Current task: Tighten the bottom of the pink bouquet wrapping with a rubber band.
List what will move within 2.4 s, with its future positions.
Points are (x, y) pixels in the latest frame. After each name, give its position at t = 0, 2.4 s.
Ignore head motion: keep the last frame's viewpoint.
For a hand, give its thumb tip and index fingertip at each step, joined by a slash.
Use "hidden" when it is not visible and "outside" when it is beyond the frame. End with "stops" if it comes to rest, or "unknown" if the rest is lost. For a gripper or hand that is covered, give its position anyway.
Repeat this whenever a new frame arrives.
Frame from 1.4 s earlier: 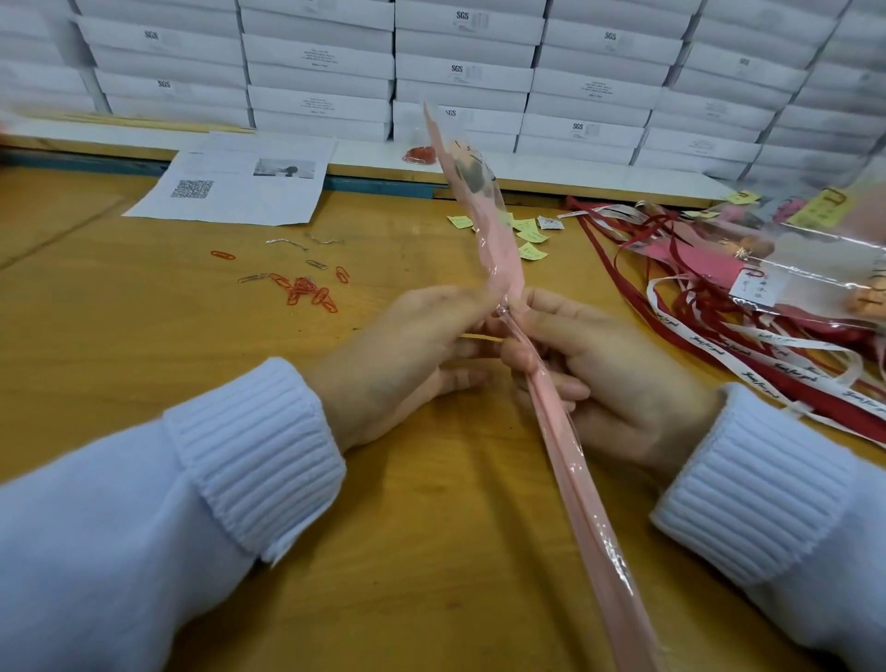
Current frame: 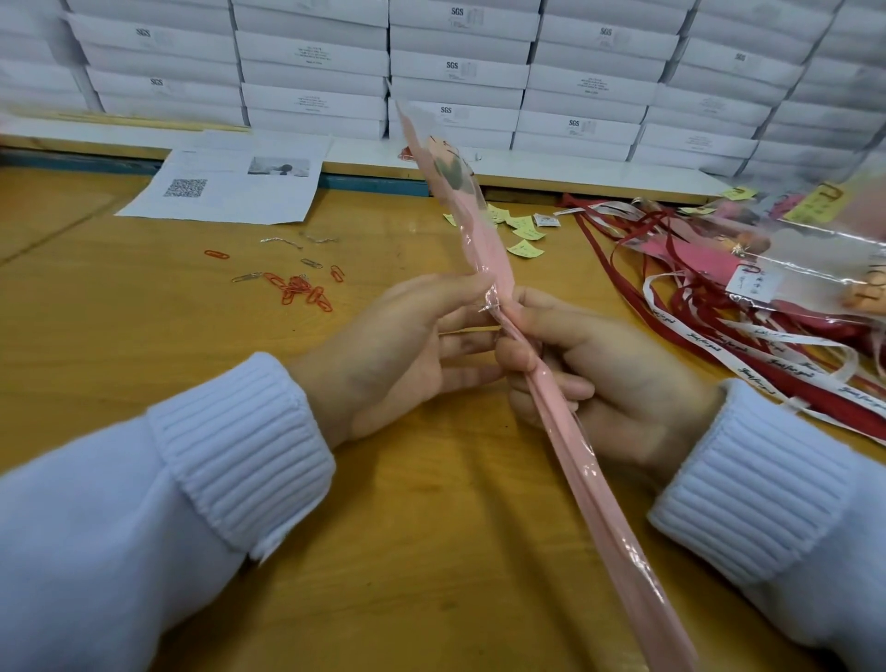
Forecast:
pink wrapped flower bouquet: (508, 324) (527, 317)
silver twist tie: (491, 302) (509, 297)
left hand: (506, 286)/(517, 289) (503, 296)/(502, 328)
right hand: (500, 308)/(488, 310) (502, 297)/(521, 326)

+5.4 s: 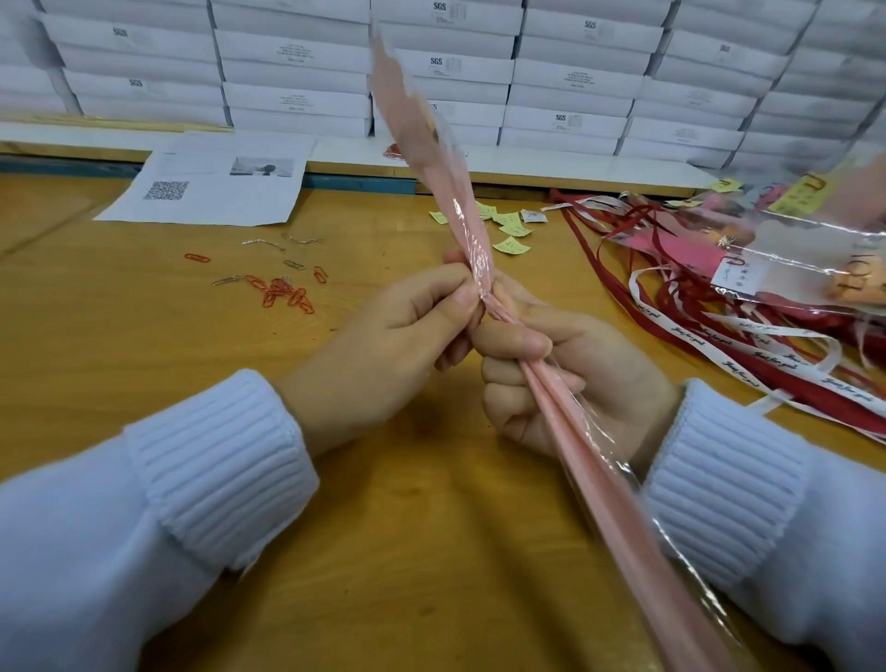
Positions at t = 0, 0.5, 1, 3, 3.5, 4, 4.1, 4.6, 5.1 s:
pink wrapped flower bouquet: (501, 313) (506, 333) (502, 314) (504, 308) (496, 315) (489, 328) (492, 328) (484, 334) (495, 325)
silver twist tie: (485, 296) (480, 296) (475, 296) (481, 291) (480, 301) (475, 316) (475, 314) (465, 321) (479, 311)

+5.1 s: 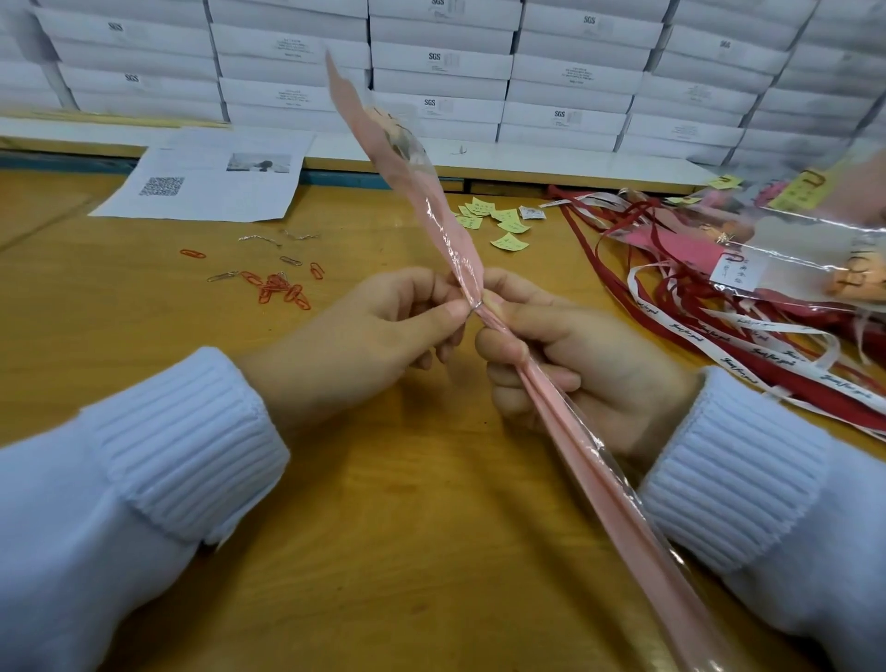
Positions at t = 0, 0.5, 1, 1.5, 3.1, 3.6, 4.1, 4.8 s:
left hand: (475, 314)/(476, 327) (468, 311)/(490, 313) unknown
right hand: (482, 299)/(454, 284) (475, 305)/(481, 318) (470, 304)/(490, 327) (480, 301)/(477, 297) unknown

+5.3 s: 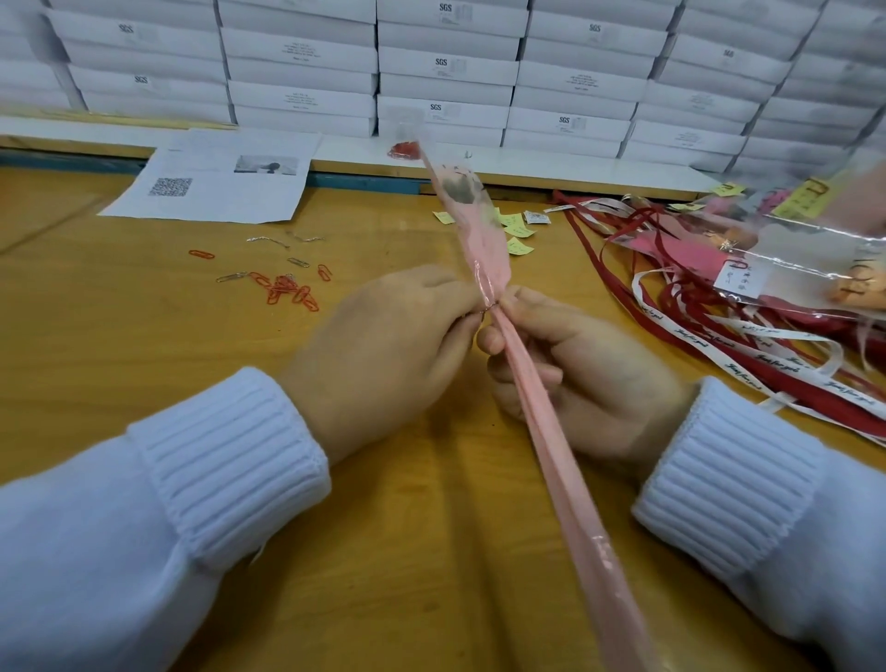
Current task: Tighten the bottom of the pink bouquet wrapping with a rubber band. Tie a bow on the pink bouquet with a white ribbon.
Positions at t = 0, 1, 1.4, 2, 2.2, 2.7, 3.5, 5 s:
pink wrapped flower bouquet: (503, 321) (498, 331) (491, 338) (490, 347) (485, 353) (476, 352) (470, 350) (486, 362)
white printed ribbon: (685, 338) (685, 338) (685, 338) (685, 338) (685, 338) (612, 258) (603, 335) (558, 325)
silver twist tie: (490, 306) (491, 309) (484, 320) (485, 326) (482, 338) (467, 321) (465, 316) (477, 329)
left hand: (476, 312)/(473, 324) (486, 322)/(525, 353) (501, 343)/(516, 369) (501, 352)/(509, 382) (499, 359)/(496, 387) (491, 335)/(488, 369) (482, 319)/(482, 358) (498, 339)/(504, 370)
right hand: (489, 297)/(488, 310) (489, 310)/(496, 317) (483, 327)/(484, 322) (483, 337)/(487, 335) (473, 345)/(493, 346) (606, 282)/(616, 295) (556, 290)/(551, 290) (631, 299)/(624, 302)

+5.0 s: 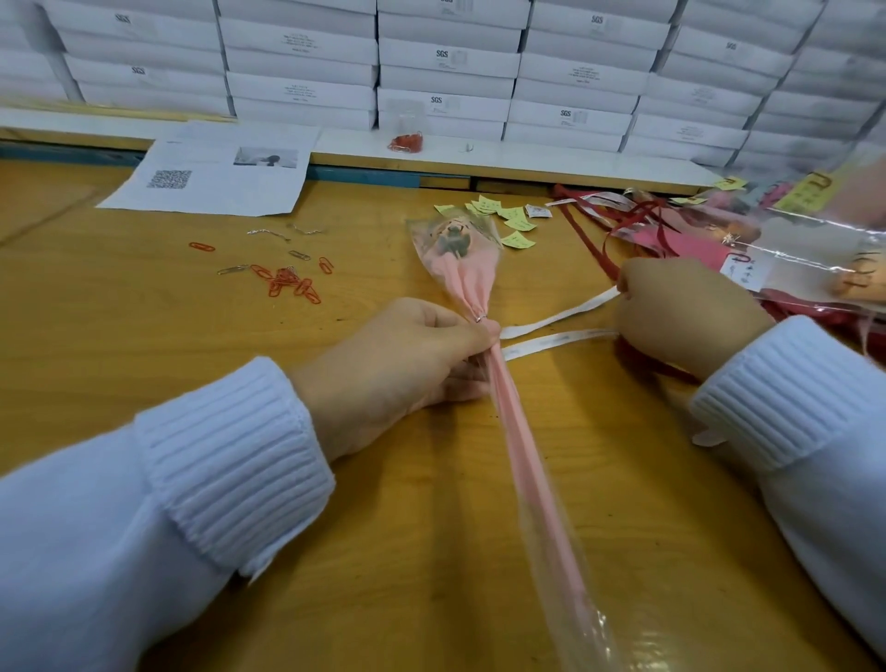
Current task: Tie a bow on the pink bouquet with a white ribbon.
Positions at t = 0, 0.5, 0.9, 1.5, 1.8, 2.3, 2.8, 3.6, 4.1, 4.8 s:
pink wrapped flower bouquet: (491, 352) (478, 351) (462, 364) stops
white printed ribbon: (561, 317) (506, 334) (495, 340) (495, 337) (448, 337) (482, 322) (483, 321) (490, 340) (489, 322) (486, 317)
silver twist tie: (482, 320) (471, 332) (462, 341) (462, 341) (462, 341) (462, 341) (462, 341) hidden hidden hidden
left hand: (502, 330)/(508, 362) (487, 293)/(485, 361) (460, 280)/(473, 295) (397, 226)/(406, 218) (342, 205)/(365, 239) (304, 236)/(330, 230) (440, 313)/(442, 309) (445, 310)/(473, 319) (440, 314)/(475, 303) (456, 307)/(475, 284)
right hand: (634, 292)/(626, 294) (510, 336)/(516, 342) (528, 331)/(529, 336) (517, 315)/(548, 353) (562, 241)/(540, 295) (577, 250)/(579, 226) (497, 330)/(475, 307) (511, 323)/(488, 327) (511, 343)/(485, 322) (491, 303)/(482, 314)

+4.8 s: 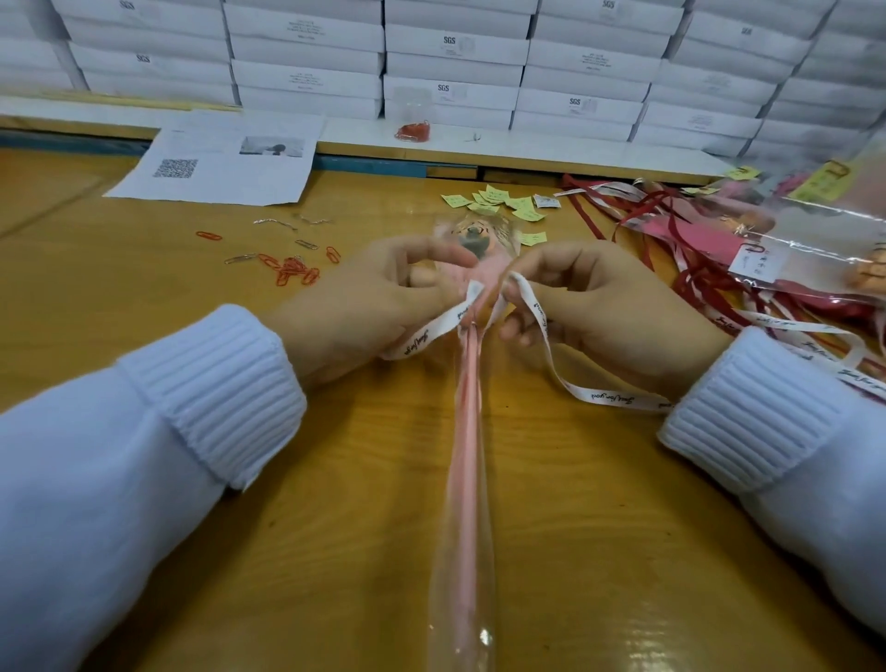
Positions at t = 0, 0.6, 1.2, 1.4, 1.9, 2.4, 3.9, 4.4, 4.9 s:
pink wrapped flower bouquet: (469, 355) (469, 355) (507, 373) (511, 376) (523, 370) stops
white printed ribbon: (498, 305) (480, 329) (472, 306) (467, 308) (419, 297) (406, 313) (394, 292) (404, 314) (474, 348)
left hand: (466, 296)/(485, 273) (493, 319)/(503, 330) (443, 249)/(455, 262) (378, 154)/(391, 198) (274, 184)/(268, 222) (267, 181)/(274, 217) (232, 165)/(219, 185) (258, 181)/(235, 151) (467, 339)/(464, 327)
right hand: (502, 292)/(493, 303) (485, 334)/(466, 300) (476, 355)/(481, 359) (476, 356)/(482, 358) (488, 342)/(495, 356) (488, 337)/(498, 356) (484, 345)/(488, 355) (484, 348)/(487, 351) (488, 331)/(488, 343)

